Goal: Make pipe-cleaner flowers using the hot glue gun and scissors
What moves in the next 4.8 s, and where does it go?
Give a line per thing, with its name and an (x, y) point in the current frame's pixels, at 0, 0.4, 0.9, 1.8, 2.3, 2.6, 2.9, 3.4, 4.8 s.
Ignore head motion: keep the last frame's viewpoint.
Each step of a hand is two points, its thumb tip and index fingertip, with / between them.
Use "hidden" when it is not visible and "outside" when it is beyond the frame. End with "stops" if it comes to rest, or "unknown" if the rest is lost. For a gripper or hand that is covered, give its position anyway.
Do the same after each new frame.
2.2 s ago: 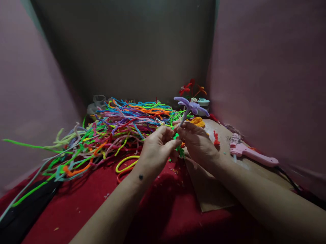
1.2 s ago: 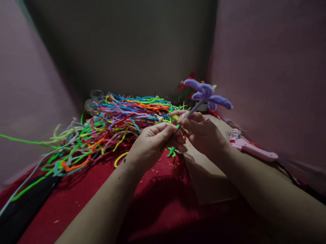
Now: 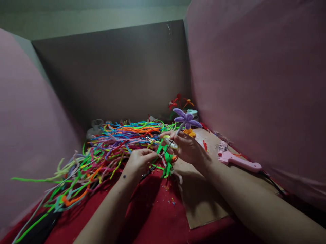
purple pipe-cleaner flower: (186, 121) (174, 130) (166, 135) (167, 133) (164, 133) (164, 134) (162, 133) (163, 134) (164, 138)
green pipe-cleaner leaf: (160, 148) (159, 133) (158, 142) (157, 137) (154, 138) stops
left hand: (159, 153)/(157, 159) (154, 153)/(153, 159) (159, 159)/(156, 167) (158, 159)/(163, 161) (157, 159)/(160, 160) (158, 159)/(161, 160) (160, 158)/(160, 162) (159, 159)/(161, 162) (157, 160)/(156, 165)
right hand: (173, 136)/(171, 138) (162, 148)/(162, 150) (157, 157)/(156, 155) (157, 152)/(155, 154) (157, 153)/(157, 153) (156, 153)/(156, 153) (155, 153)/(157, 154) (158, 153)/(153, 155) (155, 159)/(152, 155)

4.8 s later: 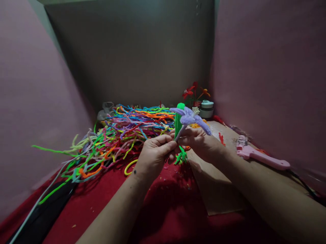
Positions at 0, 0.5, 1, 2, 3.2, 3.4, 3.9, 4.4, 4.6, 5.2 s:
purple pipe-cleaner flower: (188, 119) (193, 130) (188, 119) (185, 122) (197, 121) (198, 125) (194, 120) (191, 114) (190, 116) (182, 112)
green pipe-cleaner leaf: (178, 120) (185, 135) (186, 127) (200, 131) (189, 126) (182, 124) (180, 117) (179, 118) (181, 124) (187, 122)
left hand: (179, 143)/(176, 148) (180, 155)/(176, 158) (177, 145)/(179, 145) (179, 154)/(180, 160) (182, 155)/(176, 164) (182, 158)/(180, 164) (177, 142)/(178, 148) (179, 143)/(179, 145) (179, 147)/(183, 145) (177, 141)/(177, 152)
right hand: (179, 141)/(174, 136) (179, 151)/(173, 139) (177, 138)/(177, 136) (180, 151)/(177, 148) (180, 149)/(177, 145) (180, 151)/(178, 149) (175, 140)/(174, 135) (179, 140)/(174, 132) (178, 144)/(173, 139) (176, 138)/(173, 136)

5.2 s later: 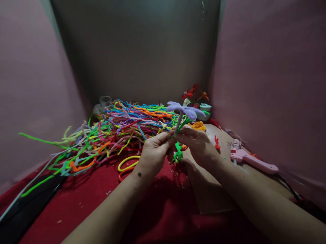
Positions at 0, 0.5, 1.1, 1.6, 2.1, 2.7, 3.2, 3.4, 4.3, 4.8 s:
purple pipe-cleaner flower: (183, 111) (182, 109) (180, 110) (188, 111) (186, 113) (187, 111) (189, 110) (190, 110) (179, 108) (181, 110)
green pipe-cleaner leaf: (186, 121) (192, 116) (184, 119) (178, 114) (176, 115) (176, 116) (180, 117) (182, 118) (186, 116) (188, 117)
left hand: (176, 139)/(174, 150) (180, 142)/(181, 146) (177, 138)/(174, 147) (177, 141)/(177, 148) (178, 142)/(180, 146) (179, 140)/(178, 148) (180, 142)/(180, 146) (180, 143)/(182, 148) (175, 137)/(172, 147) (178, 140)/(179, 148)

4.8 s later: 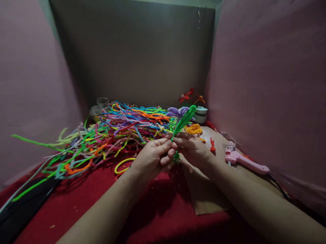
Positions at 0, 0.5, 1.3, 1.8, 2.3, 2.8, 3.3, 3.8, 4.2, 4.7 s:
purple pipe-cleaner flower: (178, 113) (179, 113) (189, 113) (187, 116) (180, 110) (180, 114) (178, 114) (187, 114) (185, 116) (186, 112)
green pipe-cleaner leaf: (185, 120) (181, 120) (175, 117) (177, 119) (181, 119) (188, 122) (183, 121) (181, 117) (174, 116) (178, 119)
left hand: (175, 143)/(176, 150) (171, 144)/(171, 154) (176, 144)/(177, 151) (173, 146)/(175, 150) (174, 141)/(173, 147) (171, 145)/(172, 151) (170, 144)/(172, 152) (175, 144)/(176, 152) (171, 143)/(173, 150) (176, 143)/(176, 150)

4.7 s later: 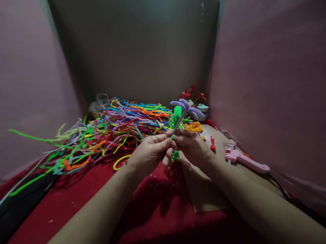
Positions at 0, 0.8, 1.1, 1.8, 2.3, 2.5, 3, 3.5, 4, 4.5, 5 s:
purple pipe-cleaner flower: (186, 109) (177, 108) (178, 108) (184, 110) (183, 109) (185, 106) (191, 113) (183, 109) (185, 113) (181, 110) (190, 114)
green pipe-cleaner leaf: (177, 116) (182, 117) (183, 118) (190, 121) (180, 112) (177, 109) (181, 112) (184, 117) (190, 121) (185, 117) (181, 115)
left hand: (174, 140)/(175, 148) (174, 140)/(174, 147) (174, 139)/(174, 149) (169, 142)/(171, 147) (173, 140)/(173, 147) (173, 140)/(174, 144) (172, 142)/(174, 144) (173, 139)/(174, 144) (169, 143)/(170, 141) (172, 140)/(170, 144) (173, 143)/(172, 145)

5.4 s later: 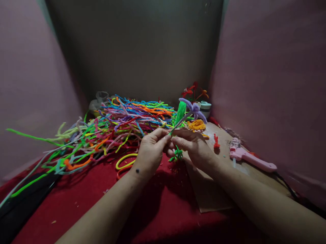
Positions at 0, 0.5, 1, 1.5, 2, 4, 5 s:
purple pipe-cleaner flower: (193, 111) (188, 106) (186, 107) (191, 111) (188, 110) (184, 129) (184, 129)
green pipe-cleaner leaf: (181, 113) (186, 114) (195, 115) (186, 113) (177, 112) (175, 131) (177, 138)
scissors with red and yellow handles: (126, 164) (126, 164) (126, 164) (126, 164) (126, 164) hidden (131, 187)
right hand: (173, 139)/(171, 144) (174, 138)/(169, 134) (175, 138)/(171, 135) (173, 136)/(174, 138) (174, 137)/(173, 138) (175, 150)/(174, 152) (177, 154)/(175, 154)

